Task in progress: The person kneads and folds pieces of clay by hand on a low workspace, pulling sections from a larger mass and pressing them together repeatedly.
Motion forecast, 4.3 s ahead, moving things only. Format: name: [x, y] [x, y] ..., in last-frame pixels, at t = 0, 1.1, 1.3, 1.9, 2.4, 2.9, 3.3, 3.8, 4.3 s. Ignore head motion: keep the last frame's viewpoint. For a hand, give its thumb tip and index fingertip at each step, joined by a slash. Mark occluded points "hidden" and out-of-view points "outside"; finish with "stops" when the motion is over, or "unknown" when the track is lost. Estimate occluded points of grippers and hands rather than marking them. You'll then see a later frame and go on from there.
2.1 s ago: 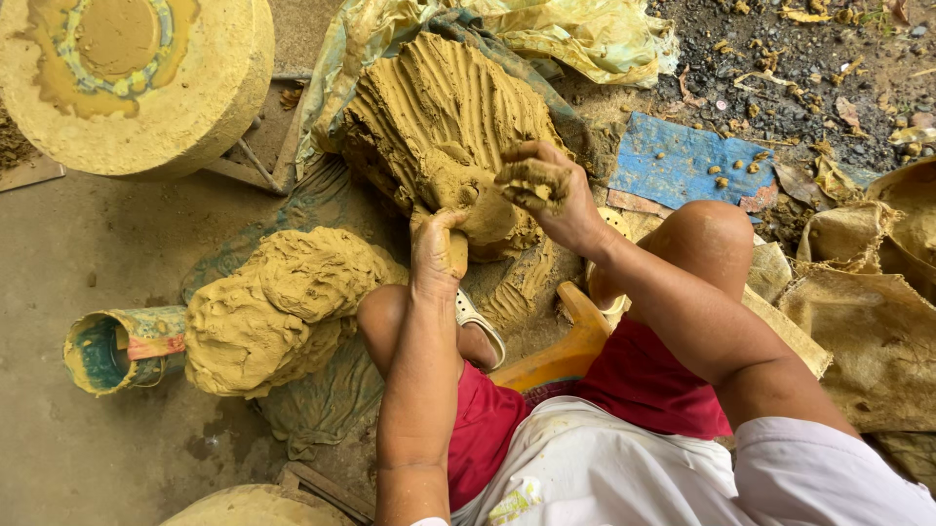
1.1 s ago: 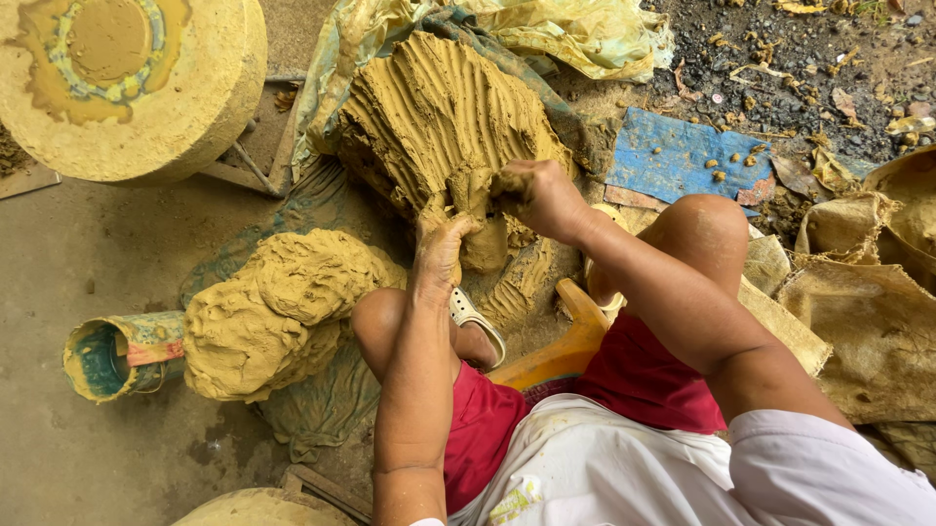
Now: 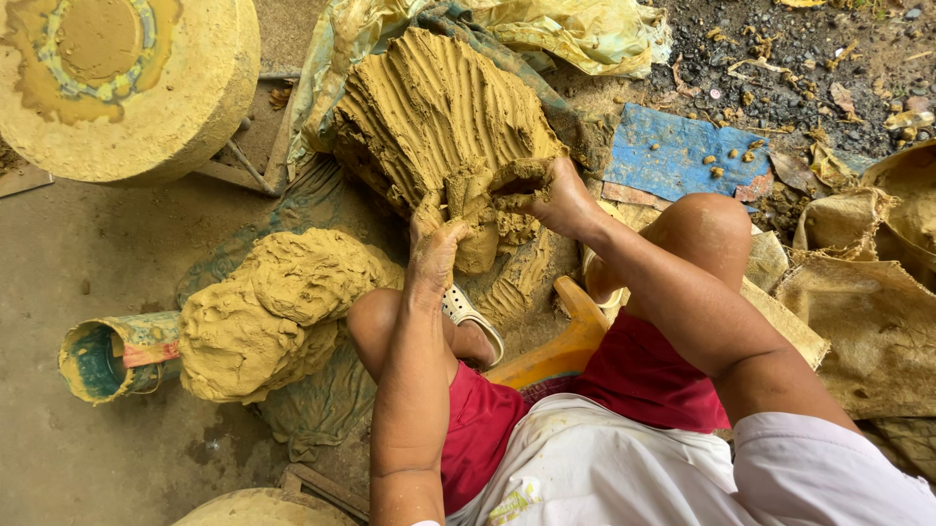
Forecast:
hand-sized lump of ochre clay: [471, 213] [467, 209] [449, 208] [465, 217] [479, 215] [491, 151] [485, 163] [491, 174] [455, 208]
left hand: [466, 227]/[434, 180] [478, 203]/[433, 177] [460, 201]/[416, 180] [447, 233]/[443, 177] [433, 250]/[435, 180] [498, 223]/[453, 166] [457, 189]/[442, 172] [464, 194]/[457, 197] [419, 194]/[421, 185]
right hand: [513, 206]/[523, 174] [505, 201]/[507, 183] [513, 192]/[524, 164] [562, 136]/[556, 142] [527, 209]/[500, 151] [521, 154]/[514, 125] [520, 193]/[520, 145] [512, 179]/[543, 143] [506, 199]/[522, 141]

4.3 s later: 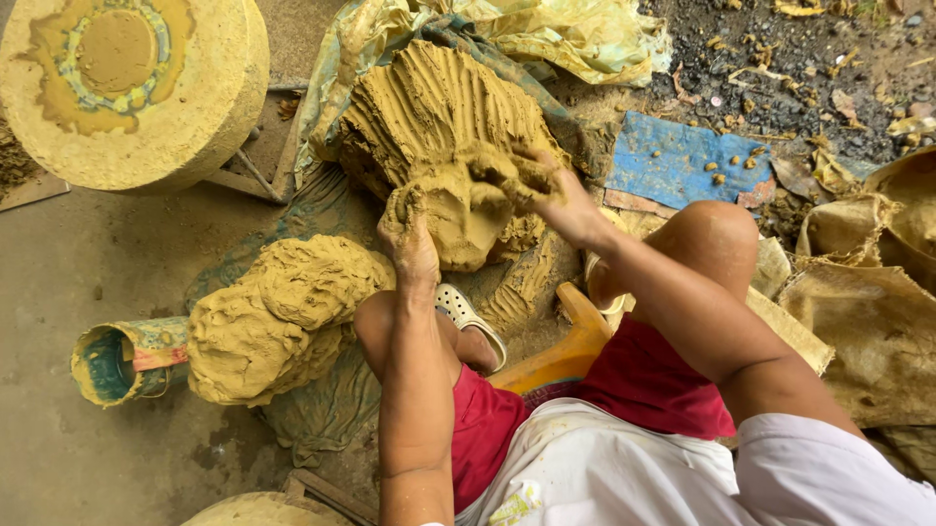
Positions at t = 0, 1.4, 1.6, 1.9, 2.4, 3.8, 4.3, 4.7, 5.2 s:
hand-sized lump of ochre clay: [458, 212] [480, 179] [463, 192] [442, 201] [436, 202] [445, 208] [443, 211] [450, 213] [458, 217]
left hand: [423, 198]/[425, 190] [472, 200]/[437, 168] [431, 197]/[412, 178] [395, 204]/[397, 177] [412, 201]/[392, 179] [441, 219]/[392, 196] [423, 210]/[392, 183] [425, 214]/[400, 186] [441, 221]/[423, 188]
right hand: [507, 203]/[524, 146] [518, 181]/[511, 161] [508, 177]/[502, 150] [487, 211]/[483, 173] [472, 234]/[467, 202] [495, 212]/[492, 180] [530, 197]/[512, 171] [546, 182]/[540, 152] [587, 90]/[604, 37]

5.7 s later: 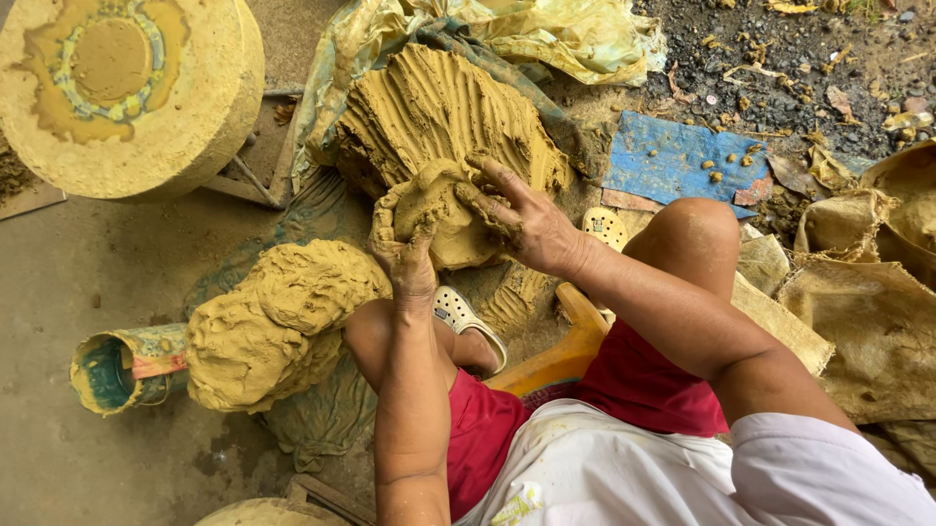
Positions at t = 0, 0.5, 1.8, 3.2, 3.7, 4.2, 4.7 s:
left hand: [430, 224]/[393, 197] [458, 218]/[435, 190] [473, 217]/[447, 187] [462, 217]/[438, 192] [444, 219]/[422, 194] [460, 222]/[436, 194] [455, 222]/[429, 196]
right hand: [494, 227]/[470, 195] [486, 213]/[480, 187] [488, 220]/[492, 204] [514, 209]/[491, 188] [514, 201]/[502, 179] [484, 215]/[494, 191] [493, 229]/[486, 201]

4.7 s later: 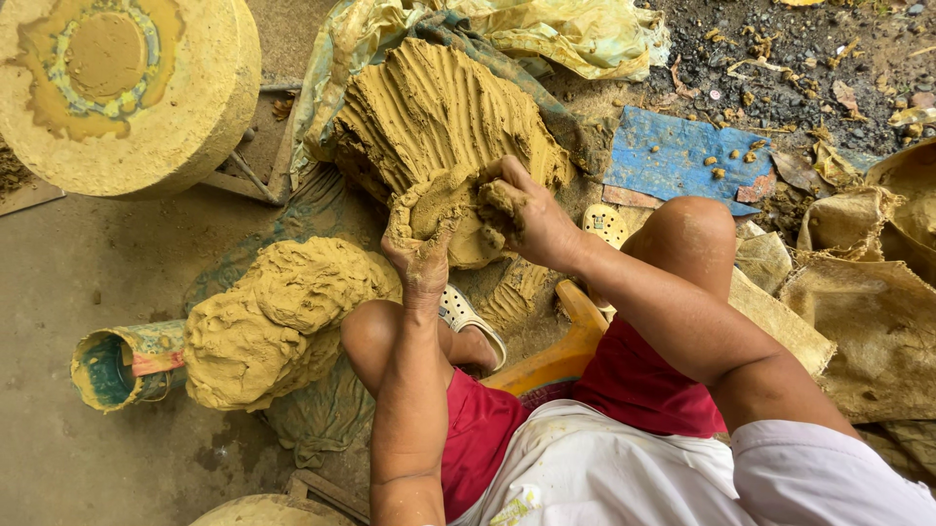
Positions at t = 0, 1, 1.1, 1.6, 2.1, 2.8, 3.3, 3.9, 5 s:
hand-sized lump of ochre clay: [450, 216] [439, 217] [428, 219] [442, 228] [461, 239] [460, 239] [471, 237] [483, 202] [462, 193]
left hand: [452, 219]/[425, 192] [430, 224]/[399, 198] [420, 223]/[390, 197] [411, 226]/[389, 194] [451, 252]/[433, 207] [436, 251]/[424, 197] [432, 251]/[426, 181] [481, 230]/[449, 185] [435, 199]/[421, 188]
right hand: [490, 227]/[483, 198] [513, 194]/[512, 172] [515, 187]/[516, 168] [534, 166]/[528, 168] [593, 128]/[634, 42] [588, 149]/[587, 98] [495, 256]/[474, 188] [501, 196]/[510, 152] [486, 257]/[501, 153]

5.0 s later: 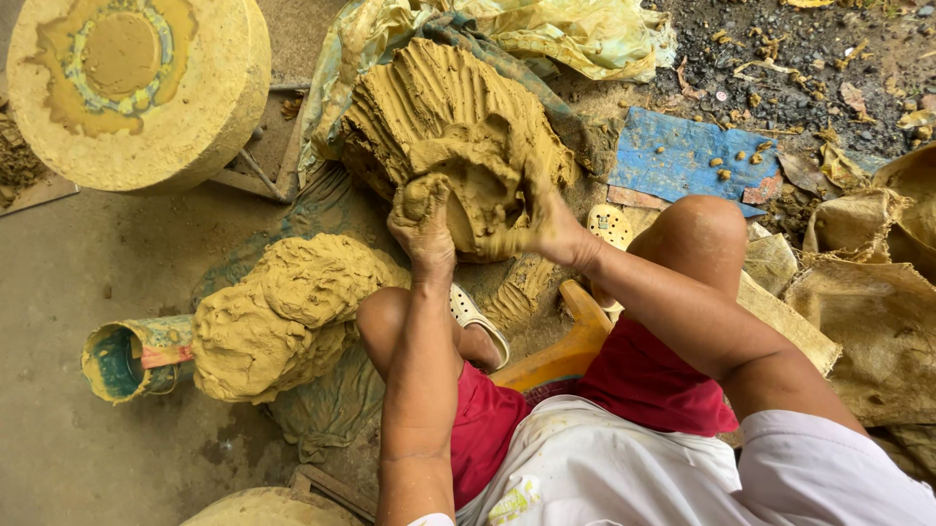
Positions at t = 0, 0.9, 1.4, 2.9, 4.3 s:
hand-sized lump of ochre clay: [472, 187] [503, 164] [493, 177] [434, 194] [466, 201]
left hand: [446, 192]/[432, 181] [531, 232]/[460, 173] [468, 197]/[434, 163] [407, 196]/[417, 186] [416, 221]/[437, 186]
right hand: [495, 249]/[512, 148] [526, 163]/[539, 140] [517, 184]/[553, 147] [501, 238]/[465, 206] [561, 200]/[554, 93]

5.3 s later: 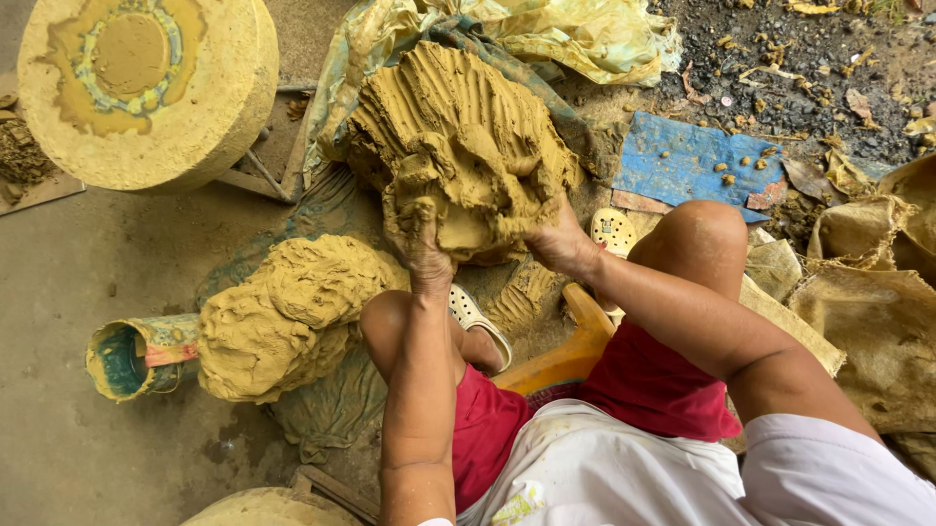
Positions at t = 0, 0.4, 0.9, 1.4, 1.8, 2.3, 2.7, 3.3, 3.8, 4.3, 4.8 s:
hand-sized lump of ochre clay: [468, 193] [483, 215] [518, 179] [484, 196] [497, 211] [518, 185] [500, 192] [503, 180] [509, 177] [536, 175] [526, 160]
left hand: [433, 215]/[406, 177] [454, 218]/[440, 203] [449, 224]/[375, 158] [458, 216]/[433, 187] [480, 237]/[464, 201] [512, 267]/[441, 175] [470, 215]/[453, 187] [416, 234]/[370, 175] [292, 284]/[312, 226] [335, 251]/[386, 209] [452, 226]/[417, 158]
right hand: [516, 227]/[507, 164] [540, 194]/[526, 138] [534, 167]/[535, 135] [537, 200]/[529, 151] [522, 227]/[524, 141] [550, 168]/[547, 126] [543, 188]/[536, 137] [543, 173]/[543, 133] [563, 169]/[543, 136] [591, 173]/[574, 141] [591, 153]/[573, 116]

